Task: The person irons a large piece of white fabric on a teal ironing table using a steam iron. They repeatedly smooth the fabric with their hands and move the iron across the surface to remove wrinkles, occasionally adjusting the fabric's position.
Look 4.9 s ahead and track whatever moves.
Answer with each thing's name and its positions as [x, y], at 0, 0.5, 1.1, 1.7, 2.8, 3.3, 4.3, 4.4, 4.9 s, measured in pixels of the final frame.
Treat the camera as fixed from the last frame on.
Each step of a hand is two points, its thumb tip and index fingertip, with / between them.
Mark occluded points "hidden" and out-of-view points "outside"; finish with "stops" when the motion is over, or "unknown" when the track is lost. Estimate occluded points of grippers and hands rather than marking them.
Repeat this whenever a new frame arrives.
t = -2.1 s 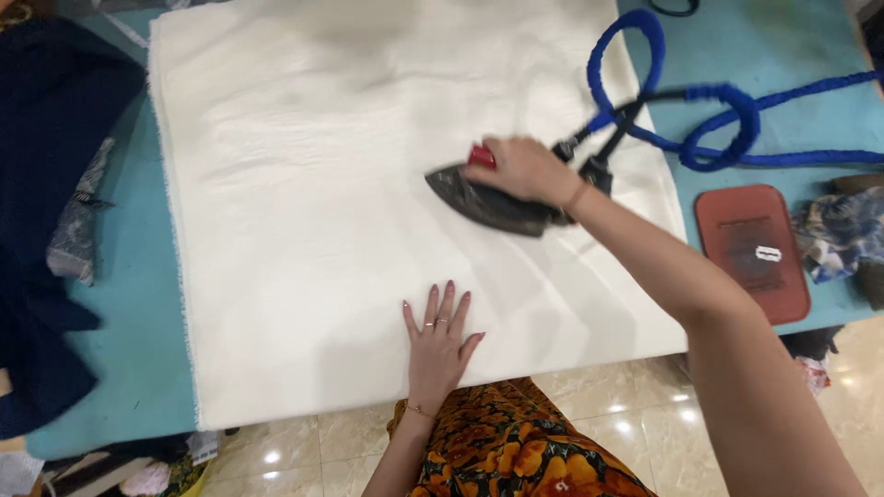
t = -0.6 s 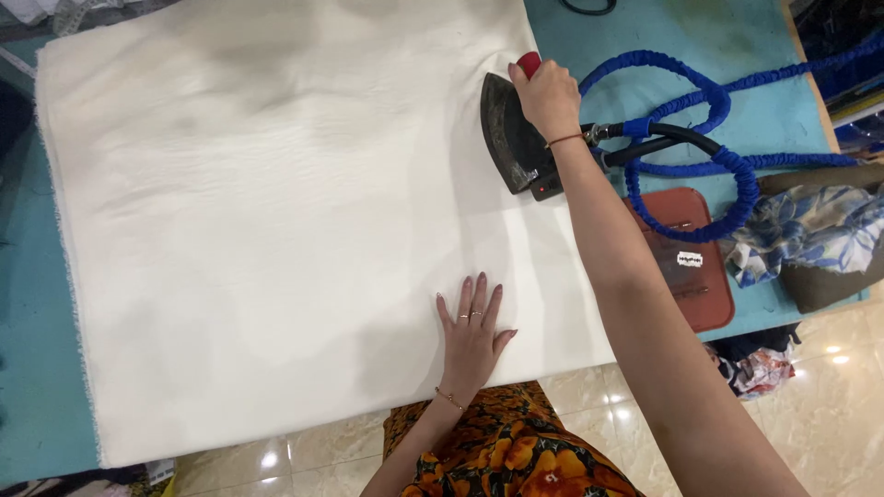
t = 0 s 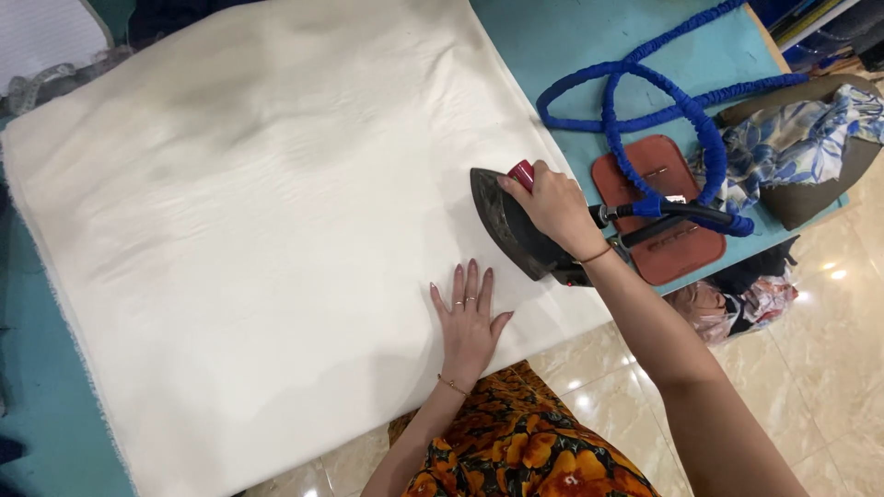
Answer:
black steam iron with red handle: [530, 225] [503, 161] [500, 111] [499, 164] [486, 116] [504, 130] [562, 248] [561, 246] [474, 147]
left hand: [513, 313]/[487, 269] [516, 308]/[489, 267] [517, 294]/[486, 256] [493, 285]/[476, 267] [488, 282]/[465, 265] [485, 285]/[463, 267] [483, 285]/[463, 268] [484, 283]/[464, 266] [497, 280]/[474, 256]
right hand: [502, 181]/[536, 186] [474, 113]/[508, 122] [467, 53]/[505, 63] [458, 124]/[495, 122] [456, 62]/[488, 69] [481, 73]/[513, 84] [536, 216]/[569, 214] [532, 213]/[568, 213] [436, 102]/[471, 103]

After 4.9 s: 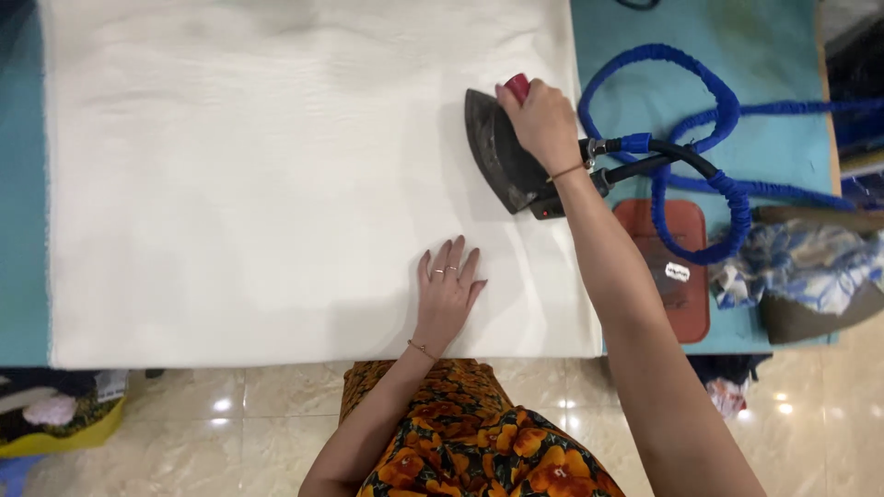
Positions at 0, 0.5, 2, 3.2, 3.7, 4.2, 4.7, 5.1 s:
black steam iron with red handle: [514, 149] [528, 112] [563, 262] [661, 329] [553, 313] stops
large white fabric: [315, 152] [315, 152] [315, 152] [315, 152] [313, 171] [310, 156] [292, 170] [280, 165]
left hand: [483, 280]/[471, 249] [479, 277]/[469, 249] [471, 274]/[457, 239] [390, 270]/[386, 256] [68, 370]/[7, 385] [37, 320]/[54, 335] [7, 320]/[14, 318] [12, 308]/[14, 311]
right hand: [498, 90]/[529, 106] [523, 39]/[552, 56] [545, 223]/[553, 206] [660, 274]/[687, 265] [572, 330]/[595, 327] [538, 306]/[551, 304] [538, 290]/[537, 286] [529, 282]/[540, 279]

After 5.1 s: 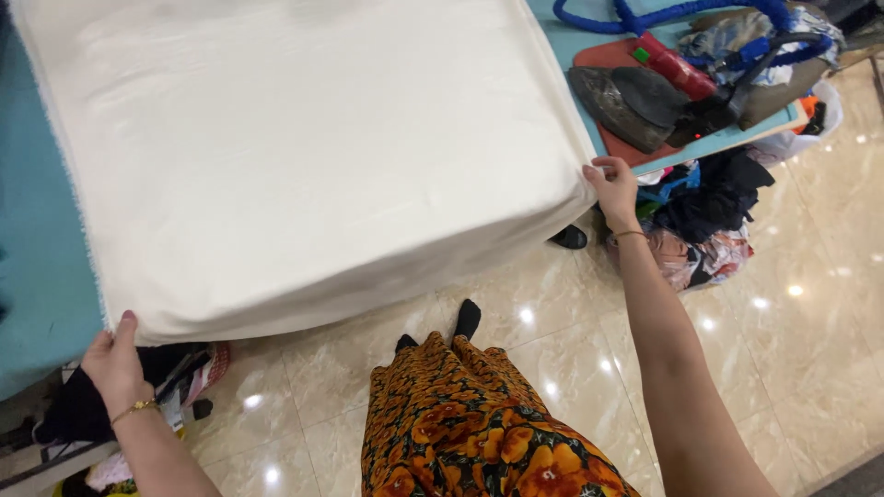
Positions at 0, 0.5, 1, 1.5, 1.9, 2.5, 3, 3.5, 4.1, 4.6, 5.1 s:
black steam iron with red handle: [645, 99] [645, 99] [645, 99] [645, 99] [645, 99] [645, 99] [645, 99] [732, 119] [610, 80] [557, 41] [571, 18]
large white fabric: [311, 131] [329, 122] [335, 119] [358, 174] [356, 165] [348, 163] [357, 171] [369, 170] stops
left hand: [133, 318]/[134, 321] [125, 315]/[125, 315] [94, 315]/[95, 312] [131, 438]/[131, 425] [201, 376]/[201, 379] [179, 366]/[178, 375] [422, 249]/[391, 222] [449, 246]/[419, 217] [445, 241]/[423, 215] [479, 50]/[479, 42] [503, 11]/[498, 11]
right hand: [585, 168]/[595, 162] [609, 149]/[615, 151] [617, 147]/[616, 149] [668, 247]/[668, 248] [603, 245]/[603, 247] [593, 229]/[607, 229] [628, 169]/[662, 137] [715, 133]/[740, 114] [592, 130]/[630, 106] [551, 83]/[583, 96] [563, 36]/[594, 56]

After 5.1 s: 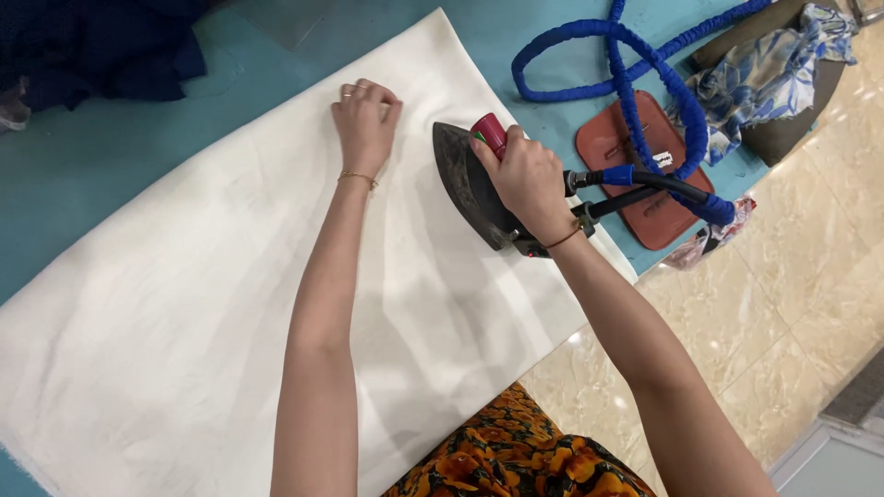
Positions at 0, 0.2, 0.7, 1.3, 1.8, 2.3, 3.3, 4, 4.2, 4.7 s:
black steam iron with red handle: [490, 186] [481, 168] [463, 164] [446, 200] [434, 117] [456, 109] [510, 229] [510, 229] [510, 229] [487, 213]
left hand: [399, 106]/[394, 108] [332, 95]/[327, 100] [191, 148]/[195, 154] [286, 213]/[246, 181] [435, 270]/[400, 235] [445, 265]/[410, 231] [455, 276]/[466, 237] [454, 335]/[452, 326] [470, 343]/[453, 304] [469, 336]/[437, 301]
right hand: [474, 143]/[510, 151] [468, 124]/[503, 132] [450, 114]/[484, 127] [424, 161]/[459, 158] [418, 55]/[450, 70] [439, 42]/[470, 58] [486, 239]/[475, 199] [455, 345]/[436, 328] [479, 236]/[481, 186] [454, 179]/[486, 163]

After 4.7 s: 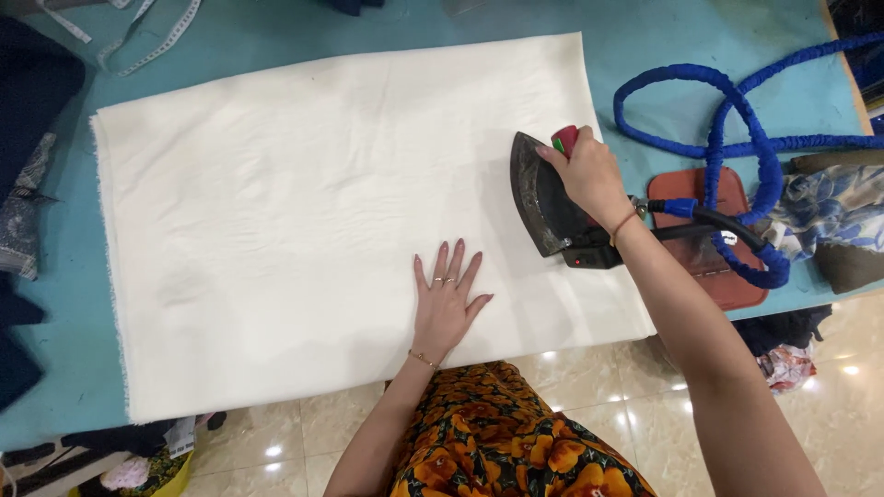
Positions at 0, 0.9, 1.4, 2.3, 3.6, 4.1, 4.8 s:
black steam iron with red handle: [557, 195] [560, 108] [556, 189] [511, 209] [521, 113] [566, 111] [512, 217]
left hand: [493, 296]/[478, 253] [492, 291]/[480, 248] [509, 282]/[493, 242] [383, 266]/[356, 234] [460, 264]/[438, 225] stops
right hand: [541, 150]/[576, 149] [555, 44]/[587, 50] [551, 137]/[580, 141] [501, 155]/[534, 165] [521, 44]/[550, 59] [571, 43]/[603, 58] [494, 165]/[529, 171]

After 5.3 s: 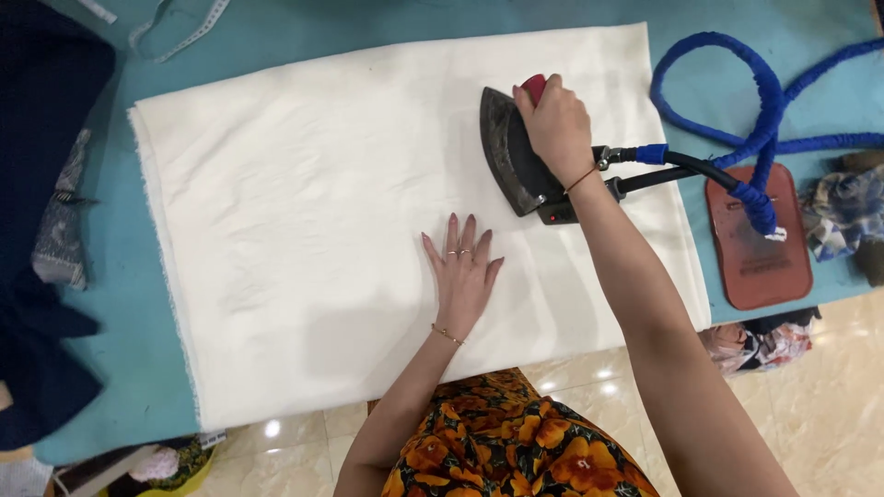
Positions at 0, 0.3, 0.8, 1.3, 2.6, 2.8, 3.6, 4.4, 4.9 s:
black steam iron with red handle: [528, 150] [523, 147] [518, 145] [510, 140] [509, 115] [519, 138] [575, 187] [575, 58] [564, 146]
left hand: [499, 259]/[488, 234] [424, 203]/[414, 183] [353, 107]/[339, 79] [176, 130]/[127, 113] [451, 271]/[432, 225] [485, 290]/[465, 246] [496, 283]/[475, 242] [541, 278]/[522, 234] [538, 270]/[523, 237]
right hand: [514, 90]/[545, 101] [509, 88]/[541, 97] [505, 86]/[538, 96] [499, 84]/[533, 94] [496, 50]/[528, 55] [510, 76]/[540, 85] [550, 145]/[591, 140] [528, 32]/[558, 4] [529, 133]/[550, 109]

